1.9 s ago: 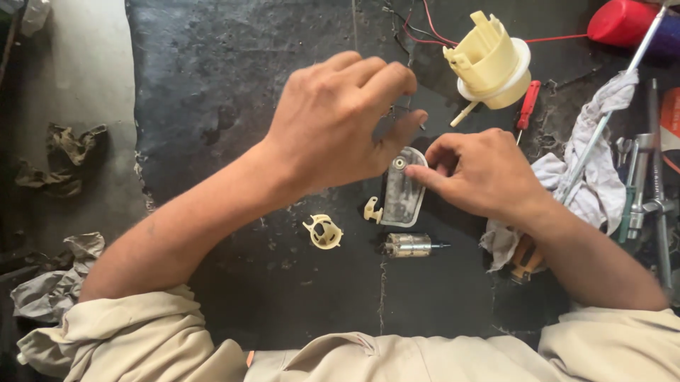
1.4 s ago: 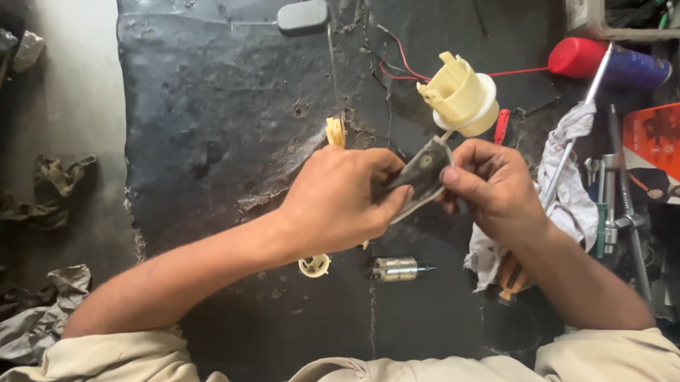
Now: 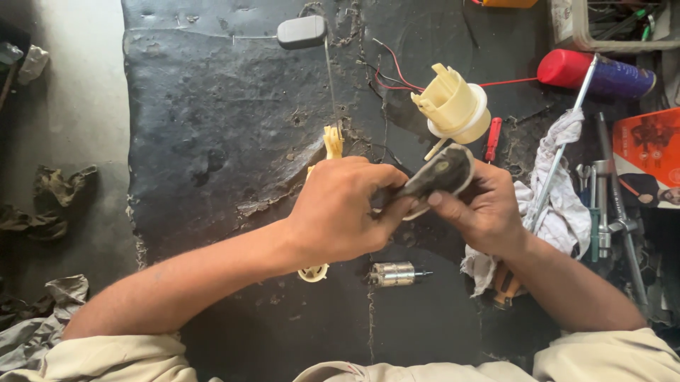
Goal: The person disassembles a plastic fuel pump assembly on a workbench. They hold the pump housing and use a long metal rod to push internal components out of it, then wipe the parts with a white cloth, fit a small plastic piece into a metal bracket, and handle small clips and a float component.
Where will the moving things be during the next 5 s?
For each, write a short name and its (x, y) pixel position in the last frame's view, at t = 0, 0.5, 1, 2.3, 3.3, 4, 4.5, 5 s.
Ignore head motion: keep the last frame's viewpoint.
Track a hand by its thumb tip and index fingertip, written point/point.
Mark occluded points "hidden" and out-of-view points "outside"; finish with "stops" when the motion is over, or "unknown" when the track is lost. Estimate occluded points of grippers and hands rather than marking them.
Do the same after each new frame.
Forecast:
grey mesh fuel strainer: (436, 179) (428, 168) (383, 192) stops
cream plastic slotted end cap: (312, 272) (312, 272) (312, 272) (332, 229) (353, 226) (358, 227) (361, 226) (363, 231)
small cream plastic clip: (358, 247) (358, 247) (358, 247) (392, 214) (405, 205) (391, 215) (377, 222) (379, 220)
left hand: (407, 205)/(403, 189) (408, 174)/(395, 130) (366, 138)/(347, 129) (346, 257)/(320, 208) (352, 249)/(345, 203) (351, 250)/(348, 208) (355, 246)/(356, 210) (369, 269)/(364, 208)
right hand: (435, 195)/(428, 184) (431, 182)/(424, 173) (404, 202)/(406, 173) (401, 226)/(385, 205) (415, 191)/(397, 216) (384, 227)/(389, 203) (374, 231)/(375, 217) (377, 226)/(383, 215)

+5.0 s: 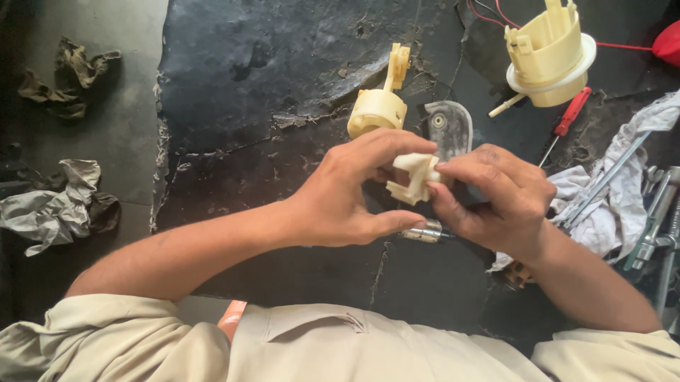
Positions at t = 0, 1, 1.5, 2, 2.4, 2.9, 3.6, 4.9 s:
grey mesh fuel strainer: (450, 134) (462, 137) (490, 158) (516, 173) (500, 170) (471, 182) (461, 187) (460, 205)
cream plastic slotted end cap: (412, 178) (404, 179) (385, 192) (401, 183) (406, 176) (418, 189) (419, 189) (396, 179)
small cream plastic clip: (431, 170) (413, 175) (370, 181) (380, 175) (394, 171) (423, 186) (424, 183) hidden
left hand: (419, 219)/(432, 149) (395, 193)/(408, 151) (352, 180)/(366, 162) (377, 182)/(386, 167) (398, 190)/(401, 166) (423, 205)/(421, 180) (426, 201)/(418, 179) (432, 205)/(428, 199)
right hand: (433, 176)/(447, 163) (439, 151)/(463, 101) (496, 160)/(487, 114) (637, 157)/(465, 126) (556, 159)/(476, 109) (461, 181)/(475, 162) (448, 195)/(460, 171) (441, 248)/(459, 200)

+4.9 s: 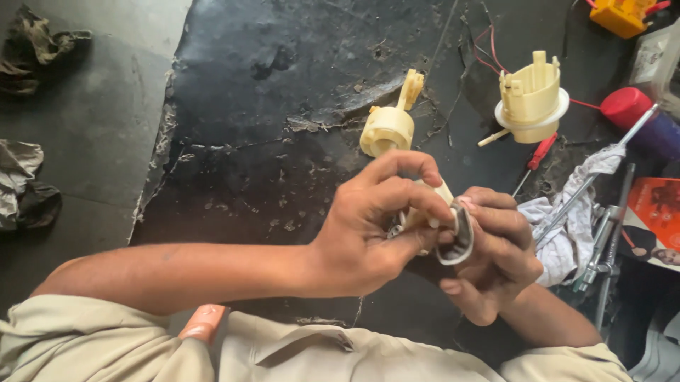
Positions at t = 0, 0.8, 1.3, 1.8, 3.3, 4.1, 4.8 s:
grey mesh fuel strainer: (457, 233) (442, 218) (449, 197) (426, 204) (398, 215) stops
cream plastic slotted end cap: (427, 206) (407, 197) (420, 201) (425, 182) (418, 202) (435, 214) (423, 218)
small cream plastic clip: hidden (428, 201) (430, 199) (443, 180) (434, 194) (447, 193) (451, 207)
white cloth: (540, 225) (540, 225) (540, 225) (540, 225) (540, 225) (540, 225) (514, 241)
left hand: (444, 232)/(444, 226) (422, 212)/(430, 190) (425, 205)/(444, 169) (419, 233)/(449, 150) (390, 223)/(425, 184) (410, 237)/(443, 199) (423, 242)/(450, 195)
right hand: (441, 273)/(462, 229) (447, 249)/(455, 198) (433, 216)/(448, 186) (453, 183)/(448, 165) (440, 194)/(432, 180) (454, 204)/(448, 183) (525, 250)/(525, 232)

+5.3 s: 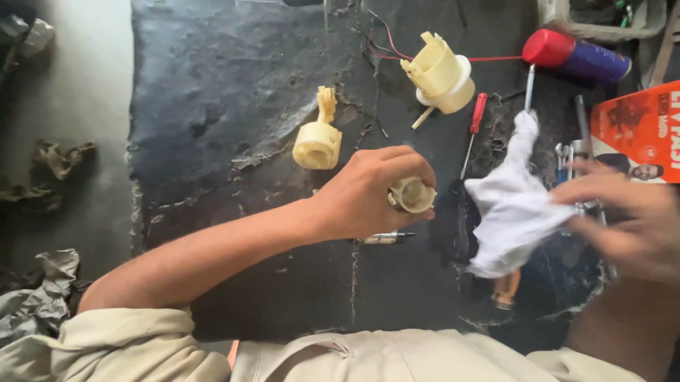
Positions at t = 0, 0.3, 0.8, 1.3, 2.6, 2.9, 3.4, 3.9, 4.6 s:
cream plastic slotted end cap: (412, 195) (415, 198) (398, 204) hidden hidden (397, 185) hidden hidden (411, 151)
white cloth: (515, 221) (524, 204) (419, 155) (414, 172) (413, 170) (475, 158) (420, 163) (411, 162) (485, 157)
white rag: (521, 143) (521, 140) (502, 178) stops
long orange-handled screwdriver: (518, 186) (515, 174) (485, 178) stops
left hand: (429, 212)/(426, 180) (425, 220)/(450, 158) (404, 208)/(405, 142) (413, 189)/(418, 176) (414, 187)/(414, 172) (409, 197)/(410, 157) (395, 222)/(397, 167) (398, 181)/(400, 164) (422, 181)/(420, 157)
right hand: (562, 221)/(555, 202) (594, 207)/(603, 202) (407, 226)/(406, 215) (420, 226)/(427, 218) (430, 214)/(432, 220) (516, 198)/(533, 163) (412, 216)/(405, 208) (417, 216)/(427, 197) (537, 158)/(565, 142)

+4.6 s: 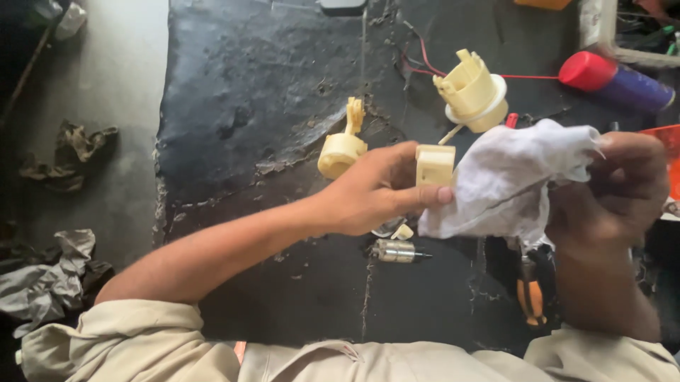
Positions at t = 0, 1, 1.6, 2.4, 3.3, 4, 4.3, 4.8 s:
cream plastic slotted end cap: (435, 167) (417, 179) (420, 164) (432, 199) hidden hidden hidden (419, 213)
white cloth: (510, 178) (450, 193) (433, 177) (460, 151) (427, 166) (440, 183) (432, 177) (485, 137)
left hand: (443, 198)/(443, 173) (412, 195)/(421, 158) (407, 195)/(416, 162) (413, 210)/(408, 186) (400, 202)/(405, 185) (405, 203)/(415, 174) (412, 220)/(415, 213) (402, 233)/(415, 193)
right hand: (565, 184)/(597, 171) (448, 199)/(461, 183) (431, 208)/(436, 183) (480, 164)/(469, 137) (444, 193)/(435, 191) (443, 212)/(437, 210) (456, 182)/(457, 175) (549, 133)/(547, 120)

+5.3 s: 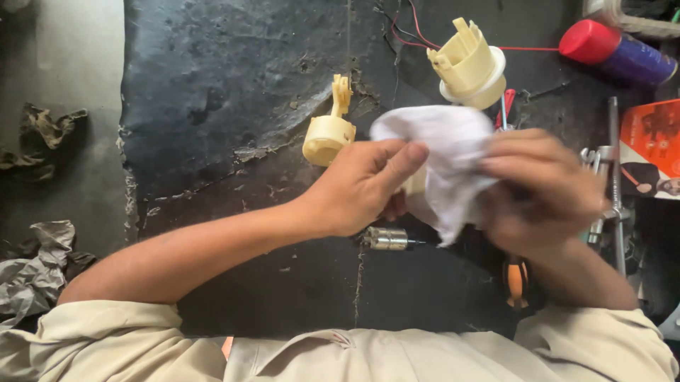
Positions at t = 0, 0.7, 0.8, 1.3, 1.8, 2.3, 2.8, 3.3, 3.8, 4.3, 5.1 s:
cream plastic slotted end cap: (414, 183) (414, 169) (416, 172) (413, 182) (410, 191) (422, 176) (404, 181) (399, 164) (399, 174) (422, 184) (455, 272)
white cloth: (444, 159) (430, 159) (436, 153) (410, 175) (409, 174) (447, 158) (414, 167) (495, 139) (422, 168) (528, 137) (553, 119)
left hand: (414, 149)/(415, 187) (397, 158)/(398, 162) (408, 156)/(403, 166) (416, 158)/(396, 175) (398, 134)/(392, 162) (431, 197)/(395, 169) (424, 210)/(412, 140) (413, 187)/(433, 121) (407, 201)/(408, 158) (427, 229)/(432, 158) (437, 314)/(470, 253)
right hand: (483, 169)/(492, 159) (429, 183)/(438, 169) (446, 172)/(461, 164) (432, 189)/(435, 184) (429, 211)/(433, 194) (484, 159)/(515, 146) (445, 180)/(442, 176) (553, 132)/(574, 118) (449, 167)/(437, 153) (568, 119)/(567, 99) (457, 230)/(428, 199)

